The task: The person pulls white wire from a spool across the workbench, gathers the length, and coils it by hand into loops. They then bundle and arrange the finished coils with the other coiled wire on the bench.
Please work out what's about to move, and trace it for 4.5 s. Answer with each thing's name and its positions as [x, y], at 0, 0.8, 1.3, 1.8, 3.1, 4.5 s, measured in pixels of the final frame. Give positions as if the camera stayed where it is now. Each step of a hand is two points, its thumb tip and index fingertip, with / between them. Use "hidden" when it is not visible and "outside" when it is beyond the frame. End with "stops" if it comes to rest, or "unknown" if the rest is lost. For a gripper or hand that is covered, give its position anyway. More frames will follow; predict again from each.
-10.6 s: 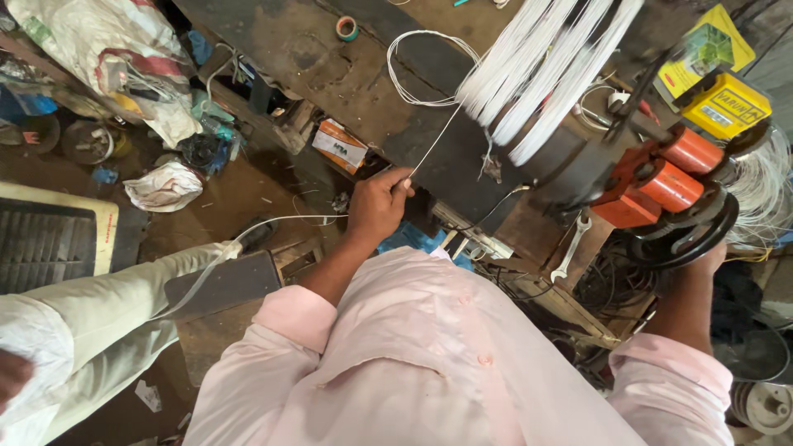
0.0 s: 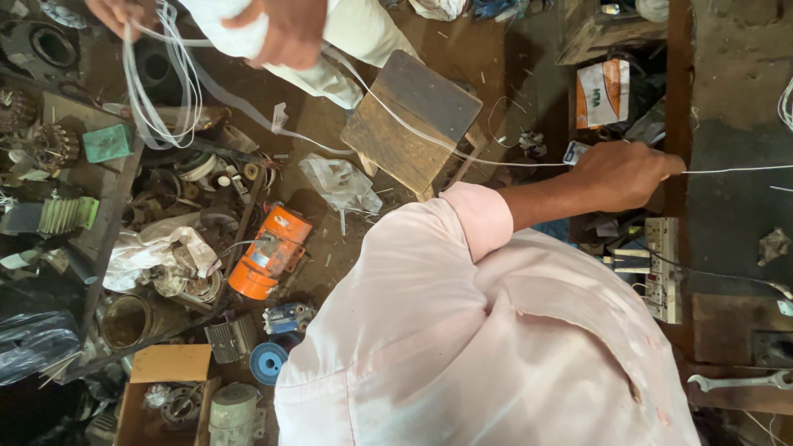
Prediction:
long white wire strand: [725, 170] [733, 175] [790, 157] outside outside outside
left hand: [658, 178]/[678, 170] [645, 184]/[658, 180] [689, 162]/[712, 155] [734, 182]/[766, 176] [730, 175]/[755, 170] outside

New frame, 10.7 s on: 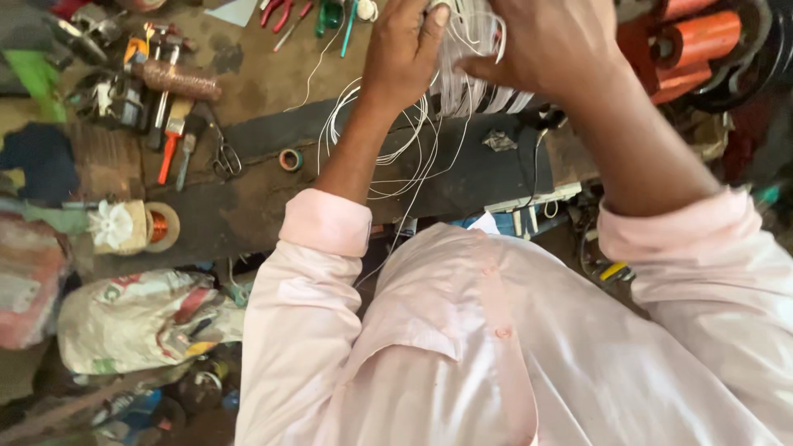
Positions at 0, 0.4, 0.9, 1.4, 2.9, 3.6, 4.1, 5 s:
white wire coils on winding drum: [477, 56] [481, 61] [455, 38] [446, 36] [428, 88] [484, 50] [484, 78] [480, 77]
long white wire strand: [428, 167] [429, 177] [694, 119] [697, 60] [509, 157] stops
left hand: [443, 10]/outside [423, 7]/outside [393, 10]/outside [392, 13]/outside [322, 79]/[323, 90] [433, 114]/[431, 96] [451, 111]/[441, 104] [452, 112]/[443, 101]

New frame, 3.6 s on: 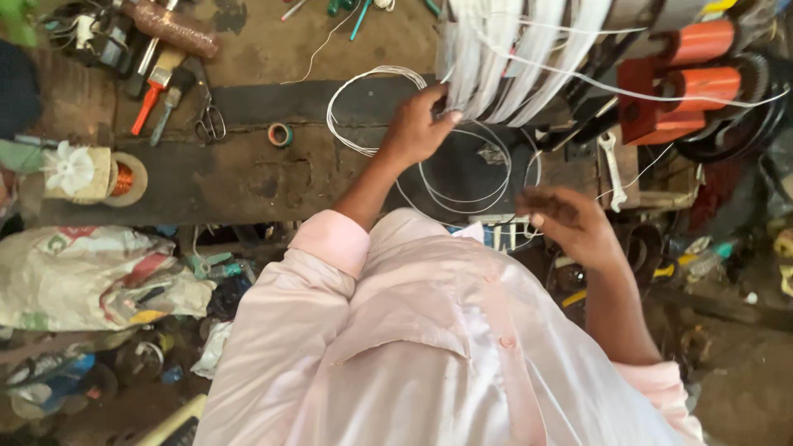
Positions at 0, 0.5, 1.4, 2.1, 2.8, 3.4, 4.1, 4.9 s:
white wire coils on winding drum: [520, 56] [515, 85] [511, 83] [506, 90] [505, 90] [505, 94] [506, 89] [533, 68]
left hand: [454, 112]/[455, 94] [474, 113]/[465, 104] [474, 114]/[467, 101] [472, 115]/[465, 105] [475, 114]/[466, 104] [477, 111]/[473, 96] [472, 112]/[470, 98] [463, 103]/[475, 89]
right hand: [536, 218]/[529, 190] [480, 150]/[486, 125] [481, 116]/[489, 116] [482, 120]/[489, 117] [481, 124]/[487, 124] [463, 148]/[473, 123] [490, 113]/[501, 123] [487, 127]/[504, 128]

